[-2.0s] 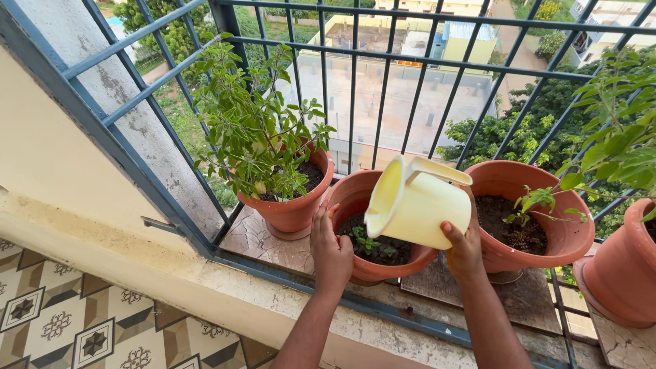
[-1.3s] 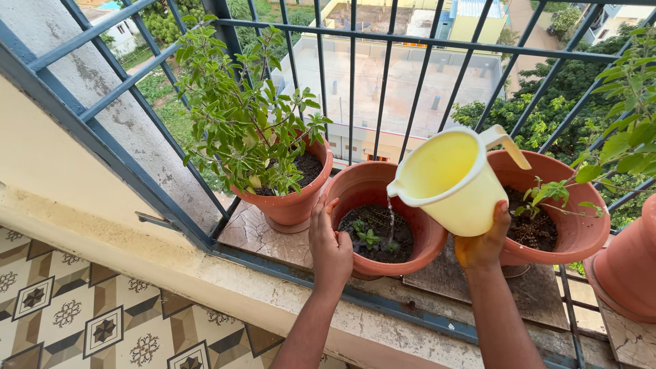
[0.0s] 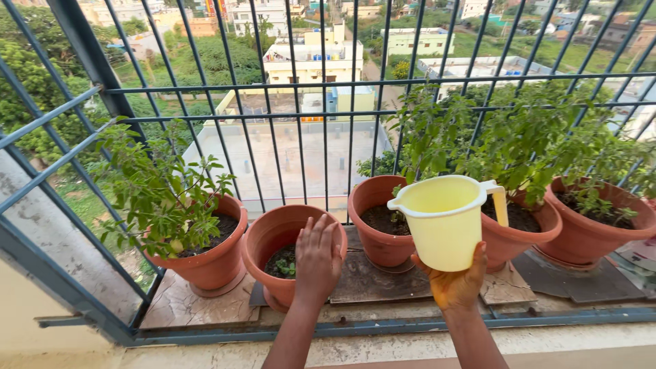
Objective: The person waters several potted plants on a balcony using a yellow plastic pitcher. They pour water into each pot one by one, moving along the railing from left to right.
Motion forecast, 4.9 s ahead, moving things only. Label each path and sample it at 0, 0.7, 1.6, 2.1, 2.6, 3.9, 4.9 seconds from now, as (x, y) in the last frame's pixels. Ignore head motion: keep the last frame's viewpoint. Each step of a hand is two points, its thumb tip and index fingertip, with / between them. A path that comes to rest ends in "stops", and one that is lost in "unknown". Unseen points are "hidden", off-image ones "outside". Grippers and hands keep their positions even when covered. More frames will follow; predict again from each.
yellow plastic pitcher: (443, 222) (458, 214) (446, 197) (431, 195) (435, 192) (489, 210) (551, 224)
left hand: (336, 247)/(331, 224) (374, 263)/(383, 229) (377, 275)/(384, 230) (376, 278)/(382, 230) (376, 279)/(383, 231) (385, 280)/(385, 228) (391, 272)/(381, 228)
right hand: (488, 244)/(451, 220) (480, 223)/(484, 218) (452, 207)/(483, 198) (441, 202)/(467, 193) (443, 202)/(471, 190) (530, 222)/(481, 203) (592, 251)/(546, 222)

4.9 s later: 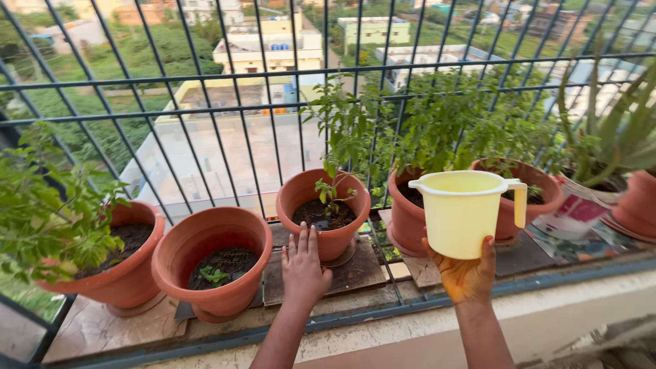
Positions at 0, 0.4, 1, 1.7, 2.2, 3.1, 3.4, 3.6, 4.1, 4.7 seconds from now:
yellow plastic pitcher: (461, 213) (543, 275) (620, 302) outside (624, 211) (554, 160) (550, 157) (545, 157) (541, 158) (554, 163)
left hand: (321, 271)/(310, 227) (364, 266)/(332, 224) (453, 276)/(430, 228) (548, 252)/(535, 226) (497, 205)/(489, 185) (494, 200)/(488, 189) stops
right hand: (492, 239)/(459, 211) (575, 308)/(544, 272) outside/(621, 301) outside (653, 229)/(633, 216) (563, 176)/(580, 158) (557, 173)/(575, 154) (554, 174)/(571, 154) (548, 174)/(567, 153) (565, 177)/(580, 159)

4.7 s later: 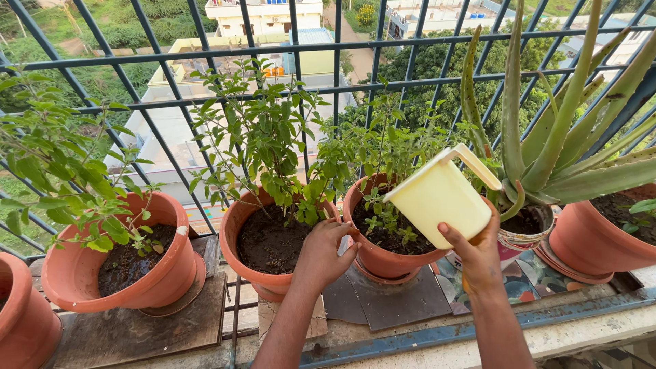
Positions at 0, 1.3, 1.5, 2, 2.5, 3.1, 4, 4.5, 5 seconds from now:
yellow plastic pitcher: (439, 202) (351, 217) (346, 213) (364, 216) (357, 241) (483, 300) outside outside outside
left hand: (356, 246)/(353, 231) (269, 232)/(265, 217) (269, 233)/(265, 218) (270, 236)/(267, 220) (272, 238)/(268, 223) (391, 290)/(375, 256) outside outside/(644, 272) (636, 256)/(603, 216)
right hand: (443, 227)/(478, 197) (357, 250)/(384, 198) (349, 245)/(378, 193) (391, 246)/(386, 216) (392, 273)/(364, 242) (534, 351)/(479, 299) outside outside outside

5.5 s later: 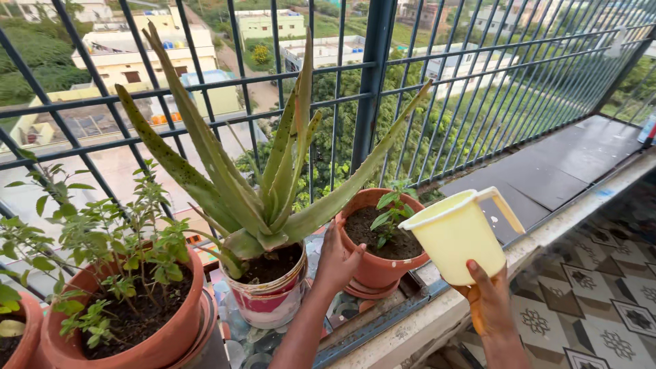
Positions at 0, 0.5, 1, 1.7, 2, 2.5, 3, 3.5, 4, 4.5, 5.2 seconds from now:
yellow plastic pitcher: (456, 239) (431, 209) (419, 197) (423, 198) (434, 195) (467, 189) (430, 189) (447, 186) (445, 201) (434, 204) (458, 204)
right hand: (472, 261)/(475, 242) (447, 230)/(458, 205) (431, 219)/(446, 189) (431, 221)/(453, 187) (444, 216)/(460, 196) (478, 207)/(494, 196) (435, 205)/(460, 182) (455, 198)/(474, 189) (458, 219)/(475, 194) (433, 235)/(475, 185) (493, 213)/(463, 203)

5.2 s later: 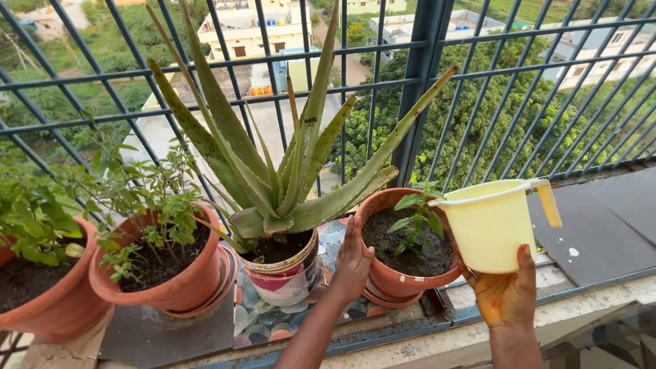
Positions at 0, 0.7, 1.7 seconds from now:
yellow plastic pitcher: (489, 225) (490, 248) (332, 366)
left hand: (371, 247)/(355, 218) (387, 296)/(361, 249) outside/(322, 355)
right hand: (529, 247)/(499, 225) (533, 288)/(491, 241) outside

